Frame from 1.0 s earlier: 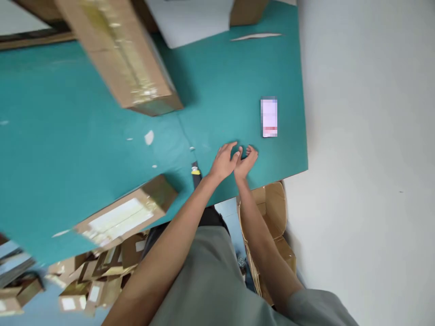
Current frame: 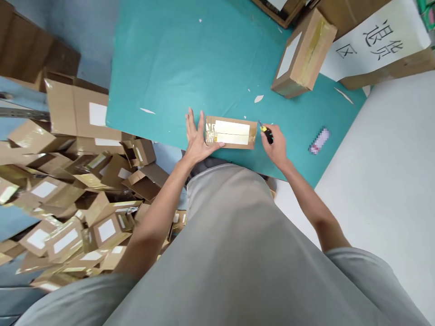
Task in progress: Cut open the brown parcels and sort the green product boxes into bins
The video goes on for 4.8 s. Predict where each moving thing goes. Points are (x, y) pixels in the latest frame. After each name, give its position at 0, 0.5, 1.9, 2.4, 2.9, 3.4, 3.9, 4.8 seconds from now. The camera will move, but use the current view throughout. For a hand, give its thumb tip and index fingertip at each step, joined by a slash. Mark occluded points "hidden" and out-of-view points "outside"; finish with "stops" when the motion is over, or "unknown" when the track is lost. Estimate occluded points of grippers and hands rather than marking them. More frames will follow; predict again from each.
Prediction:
small brown parcel with white label: (231, 133) (228, 134) (226, 133) (213, 132) (237, 127) (245, 134) stops
yellow and black utility knife: (267, 133) (226, 132) (279, 140) (268, 142) (277, 142) (275, 138) (240, 147) (279, 142)
left hand: (224, 146)/(204, 111) (215, 142)/(210, 120) (213, 140)/(205, 117) (193, 136)/(186, 117) (215, 138)/(208, 119) (230, 127)/(228, 125) (235, 130)/(231, 126) (230, 126)/(227, 119)
right hand: (261, 134)/(259, 126) (224, 135)/(220, 131) (266, 139)/(260, 140) (255, 135)/(257, 136) (262, 134)/(263, 136) (265, 139)/(267, 139) (241, 153)/(240, 138) (272, 148)/(272, 138)

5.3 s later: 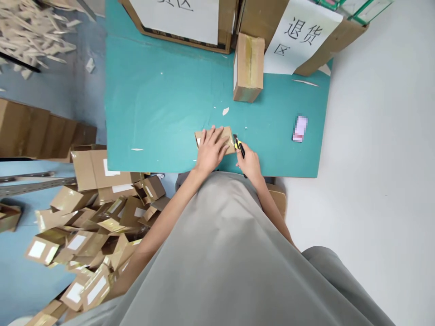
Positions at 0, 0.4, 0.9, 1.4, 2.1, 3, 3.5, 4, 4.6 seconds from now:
small brown parcel with white label: (216, 141) (215, 143) (215, 144) (216, 143) (215, 142) (219, 150) (225, 150) stops
yellow and black utility knife: (239, 148) (237, 149) (235, 148) (236, 150) (234, 150) (225, 150) (221, 150) (215, 151) (220, 151)
left hand: (229, 145)/(229, 136) (230, 147)/(231, 140) (230, 147)/(231, 140) (228, 148)/(230, 141) (226, 148)/(227, 140) (204, 157)/(196, 146) (210, 157)/(207, 148) stops

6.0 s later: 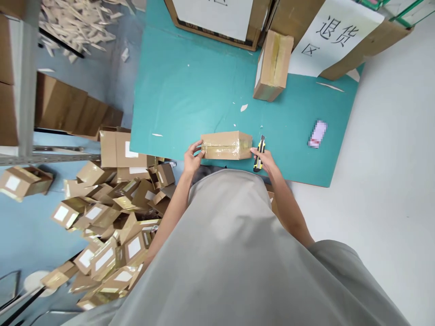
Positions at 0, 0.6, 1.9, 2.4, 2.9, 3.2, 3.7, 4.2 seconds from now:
small brown parcel with white label: (226, 146) (241, 142) stops
yellow and black utility knife: (260, 153) (265, 134) hidden (267, 139) (261, 148) (260, 146) (271, 162) (262, 147)
left hand: (206, 148)/(202, 141) (222, 135)/(223, 133) (228, 136)/(224, 134) (227, 133)/(225, 130) (253, 149)/(254, 144) (252, 148)/(254, 143) stops
right hand: (248, 148)/(250, 150) (256, 137)/(258, 139) unknown

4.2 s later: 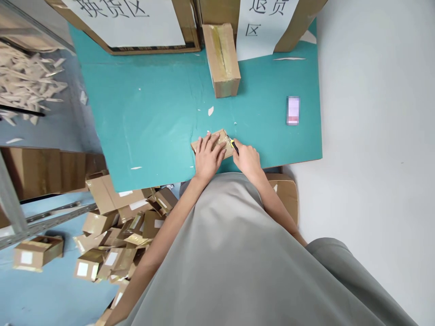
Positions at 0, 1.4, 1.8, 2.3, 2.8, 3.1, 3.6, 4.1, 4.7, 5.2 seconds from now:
small brown parcel with white label: (213, 146) (214, 146) (208, 149) (189, 158) (199, 154) (198, 153) (196, 153) (198, 155) (196, 152) (193, 155)
yellow and black utility knife: (235, 147) (241, 157) (251, 140) (224, 151) (238, 139) (233, 137) (231, 145) stops
left hand: (225, 150)/(226, 144) (225, 150)/(228, 145) (216, 154)/(219, 143) (167, 171)/(168, 163) (181, 159)/(176, 162) (177, 161)/(176, 163) (188, 160)/(186, 164) (195, 171)/(179, 156) (195, 170)/(196, 149) (192, 171)/(186, 154)
right hand: (234, 149)/(234, 140) (237, 154)/(233, 151) (250, 144)/(252, 137) (220, 145)/(220, 148) (239, 142)/(240, 140) (229, 139)/(231, 135) (210, 148)/(212, 143) (208, 139)/(207, 135) (210, 137)/(205, 138) (214, 153)/(202, 144)

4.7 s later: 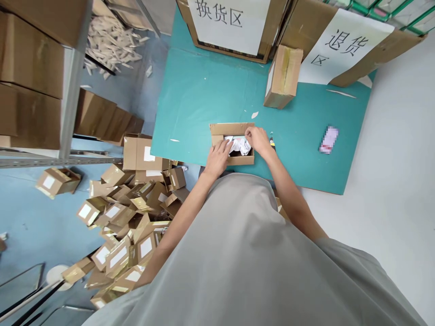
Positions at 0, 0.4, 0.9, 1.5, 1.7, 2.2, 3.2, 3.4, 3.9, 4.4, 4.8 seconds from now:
crumpled white packing paper: (239, 145) (232, 145) (232, 148) (234, 150) (234, 151) (232, 146) (207, 120) stops
green product box with pink picture: hidden (229, 141) (229, 141) (229, 141) (229, 141) (229, 141) (229, 141) (230, 141) (229, 145) (231, 140) (233, 122)
left hand: (225, 160)/(233, 142) (224, 160)/(225, 143) (230, 154)/(227, 140) (228, 159)/(230, 151) (226, 157)/(230, 151) (231, 150)/(232, 143) (226, 139)/(230, 131) (225, 154)/(230, 143) (218, 148)/(218, 142) (209, 148)/(213, 128) (207, 123)/(192, 91)
right hand: (249, 136)/(244, 135) (248, 151)/(239, 140) (241, 155)/(235, 155) (246, 147)/(240, 143) (242, 155)/(240, 147) (239, 147)/(235, 144) (243, 127)/(239, 126) (241, 148)/(236, 141) (245, 144)/(241, 140) (250, 145)/(243, 133) (241, 138)/(247, 124)

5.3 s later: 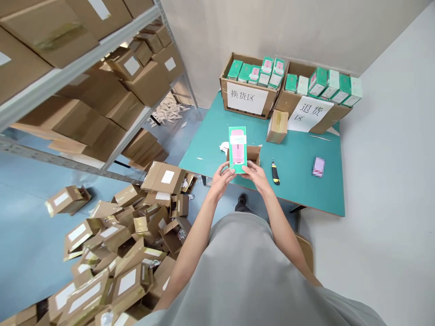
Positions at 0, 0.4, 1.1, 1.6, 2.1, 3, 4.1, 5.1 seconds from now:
green product box with pink picture: (238, 149) (229, 176) (220, 227) (220, 226) (209, 225) (204, 213) (211, 212) (211, 210)
left hand: (235, 169)/(230, 162) (228, 192)/(218, 179) (217, 198)/(208, 186) (213, 215)/(216, 205) (212, 211)/(204, 204) (205, 205)/(206, 197) (212, 203)/(209, 195) (212, 202)/(216, 198)
right hand: (242, 166)/(241, 162) (243, 180)/(252, 164) (232, 226)/(234, 205) (236, 223)/(236, 216) (228, 233)/(232, 218) (229, 215)/(230, 210) (234, 213)/(238, 206) (234, 209)/(233, 210)

